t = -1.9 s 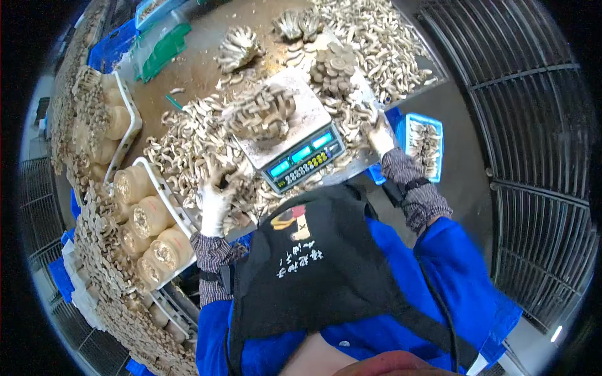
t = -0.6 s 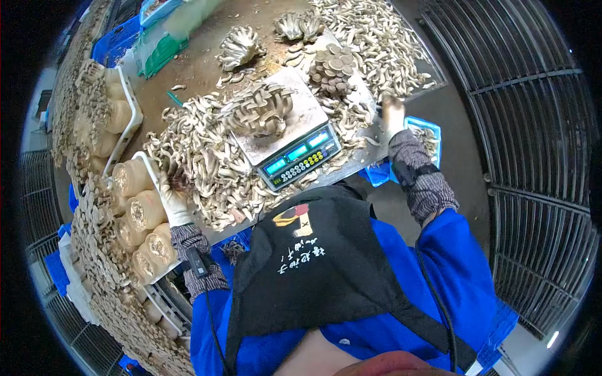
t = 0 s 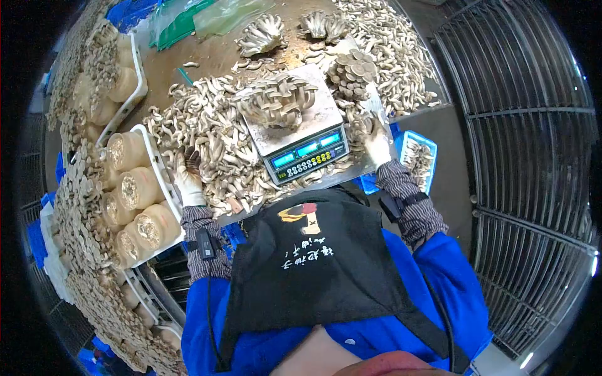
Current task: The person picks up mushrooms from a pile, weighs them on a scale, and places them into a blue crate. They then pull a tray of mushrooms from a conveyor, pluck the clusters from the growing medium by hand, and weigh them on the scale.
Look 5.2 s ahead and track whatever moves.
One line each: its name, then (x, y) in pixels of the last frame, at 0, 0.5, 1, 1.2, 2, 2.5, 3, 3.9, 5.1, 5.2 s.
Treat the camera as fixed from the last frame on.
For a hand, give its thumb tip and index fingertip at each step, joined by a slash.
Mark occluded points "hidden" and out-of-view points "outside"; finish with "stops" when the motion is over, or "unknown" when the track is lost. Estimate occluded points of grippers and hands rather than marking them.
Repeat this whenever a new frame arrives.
large oyster mushroom cluster: (277, 102) (277, 102) (277, 102) (277, 102) (277, 102) (277, 102) (279, 99) (227, 110) (222, 43) (220, 37)
small mushroom clump: hidden (374, 125) (331, 109) (329, 109) (329, 110) (329, 104) (315, 98) (270, 102) (254, 33) (253, 27)
left hand: (179, 155)/(182, 146) (184, 154)/(183, 146) (181, 162)/(181, 154) (180, 168)/(180, 159) (196, 162)/(192, 153) (290, 134)/(242, 117) (288, 113)/(250, 102) (209, 135)/(225, 109) (198, 49)/(204, 48) (199, 47)/(207, 43)
right hand: (360, 133)/(371, 120) (374, 128)/(379, 118) (332, 112)/(340, 104) (340, 111)/(347, 103) (376, 126)/(377, 122) (327, 114)/(341, 97) (317, 97)/(312, 94) (273, 110)/(270, 93) (246, 46)/(242, 44) (239, 43)/(238, 40)

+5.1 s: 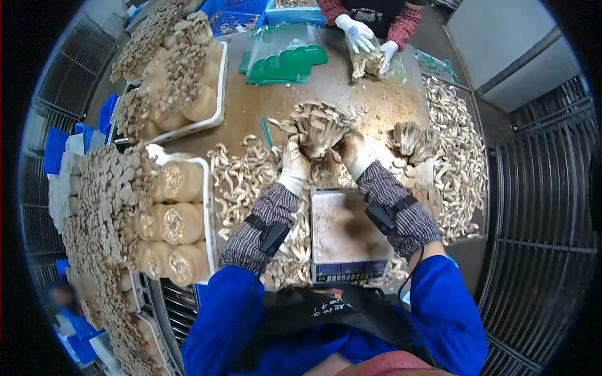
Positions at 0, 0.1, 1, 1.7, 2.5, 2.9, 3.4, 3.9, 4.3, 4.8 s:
large oyster mushroom cluster: (317, 127) (317, 116) (332, 95) stops
small mushroom clump: (349, 122) (350, 114) (367, 95) (352, 96) hidden hidden hidden hidden hidden hidden
left hand: (295, 134)/(301, 137) (294, 124)/(303, 124) (337, 101)/(318, 96) (342, 100)/(326, 95) (256, 227)/(247, 213) (231, 306)/(228, 297) (196, 307)/(194, 300) (112, 267)/(110, 258) (114, 265)/(114, 242) (124, 271)/(113, 245)
right hand: (338, 140)/(335, 134) (333, 132)/(332, 127) (370, 95)/(370, 96) (350, 98)/(362, 97) (356, 124)/(359, 109) (280, 199)/(277, 185) (225, 256)/(220, 246) (142, 290)/(134, 268) (132, 271)/(125, 254) (139, 268)/(128, 262)

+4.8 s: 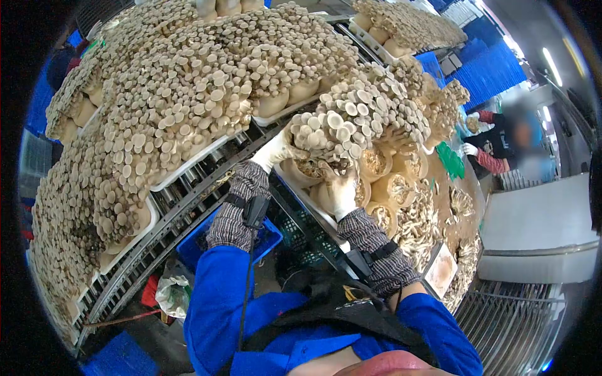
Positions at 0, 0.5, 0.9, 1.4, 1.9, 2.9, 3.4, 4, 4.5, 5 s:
round oyster mushroom cluster: (325, 136) (320, 151) (322, 158) (422, 207) (428, 242) (429, 235) stops
small mushroom sprig: hidden hidden hidden hidden hidden (329, 159) (321, 154) (376, 183) (412, 241) hidden
left hand: (308, 159)/(307, 115) (305, 170)/(303, 134) (316, 174)/(309, 138) (418, 235)/(411, 201) (435, 242)/(429, 240) (360, 243)/(352, 240) (342, 154)/(333, 142) (382, 171)/(380, 173) (417, 252)/(418, 232) (361, 242)/(354, 238)
right hand: (328, 179)/(327, 160) (319, 180)/(342, 157) (323, 184)/(332, 168) (416, 230)/(432, 218) (430, 252)/(426, 249) (412, 240)/(414, 229) (397, 230)/(397, 221) (410, 227)/(419, 215) (447, 252)/(443, 244) (448, 254)/(455, 250)

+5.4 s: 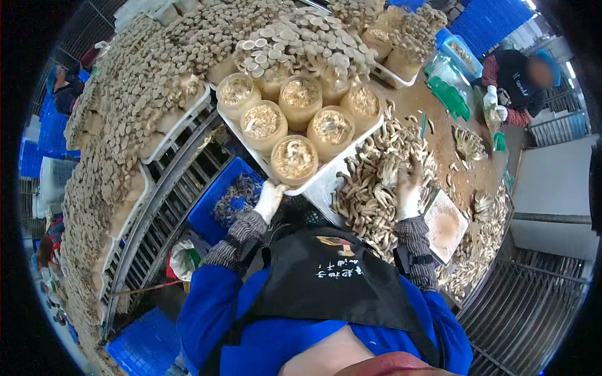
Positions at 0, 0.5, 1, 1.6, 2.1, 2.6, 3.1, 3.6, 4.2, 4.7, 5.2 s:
medium oyster mushroom cluster: hidden hidden (359, 112) (359, 112) (359, 112) (367, 109) (364, 109) (374, 90) (381, 87) (377, 88) (383, 89)
long-stemmed oyster mushroom cluster: hidden (331, 72) (331, 72) (331, 72) (368, 79) (374, 64) (358, 77) (357, 73) (361, 71) (354, 75) (357, 76)
left hand: (288, 187)/(285, 179) (238, 169)/(235, 157) (219, 139)/(215, 130) (295, 141)/(295, 127) (300, 132)/(303, 118) (321, 127)/(325, 117) (310, 134)/(315, 119) (315, 118)/(312, 120) (342, 108)/(328, 110) (328, 109)/(326, 107) (345, 101)/(337, 90)
right hand: (403, 166)/(415, 157) (362, 135)/(363, 134) (336, 176)/(342, 179) (340, 153)/(344, 141) (338, 140)/(332, 134) (346, 134)/(336, 127) (343, 133)/(343, 119) (353, 114)/(348, 109) (354, 121)/(351, 111) (345, 122)/(341, 114) (353, 117)/(346, 105)

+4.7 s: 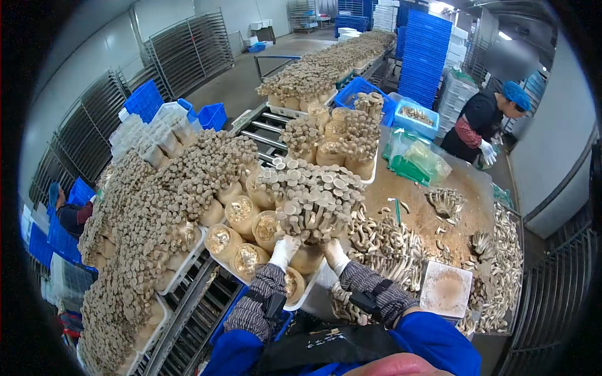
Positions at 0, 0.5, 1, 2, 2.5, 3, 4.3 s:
medium oyster mushroom cluster: (334, 207) (337, 208) (325, 221) (352, 255) (363, 266) (348, 253) (348, 253)
long-stemmed oyster mushroom cluster: (309, 207) (309, 207) (303, 220) (303, 224) (303, 224) (303, 224) (309, 238)
left hand: (301, 238)/(300, 236) (309, 230)/(302, 221) (300, 247)/(291, 239) (335, 288)/(322, 266) (336, 310)/(332, 280) (334, 303)/(335, 285) (297, 258)/(294, 240)
right hand: (319, 244)/(314, 238) (321, 240)/(313, 231) (315, 257)/(312, 249) (357, 264)/(343, 256) (362, 284)/(349, 279) (357, 303)/(351, 298) (315, 252)/(318, 242)

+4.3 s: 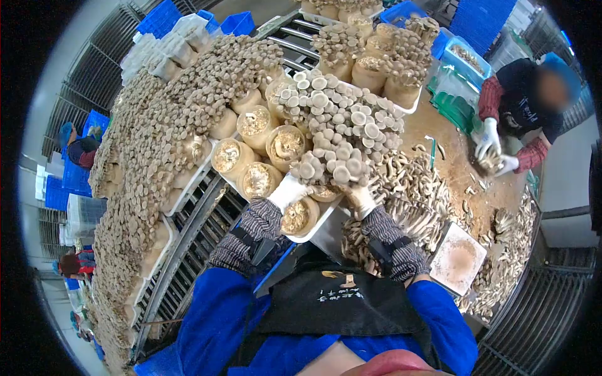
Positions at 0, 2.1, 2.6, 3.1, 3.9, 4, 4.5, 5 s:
long-stemmed oyster mushroom cluster: (331, 164) (423, 235) (462, 263) (467, 263) (458, 265) stops
left hand: (314, 188)/(314, 166) (394, 243)/(402, 222) (456, 272)/(455, 259) (456, 280)/(459, 255) (409, 274)/(419, 257) (408, 274)/(417, 258) (400, 281)/(408, 268) (442, 283)/(438, 275)
right hand: (335, 182)/(340, 170) (431, 265)/(436, 244) (465, 281)/(463, 275) (471, 281)/(477, 278) (460, 301)/(467, 298) (454, 307)/(461, 306) (443, 316)/(447, 312) (463, 286)/(476, 270)

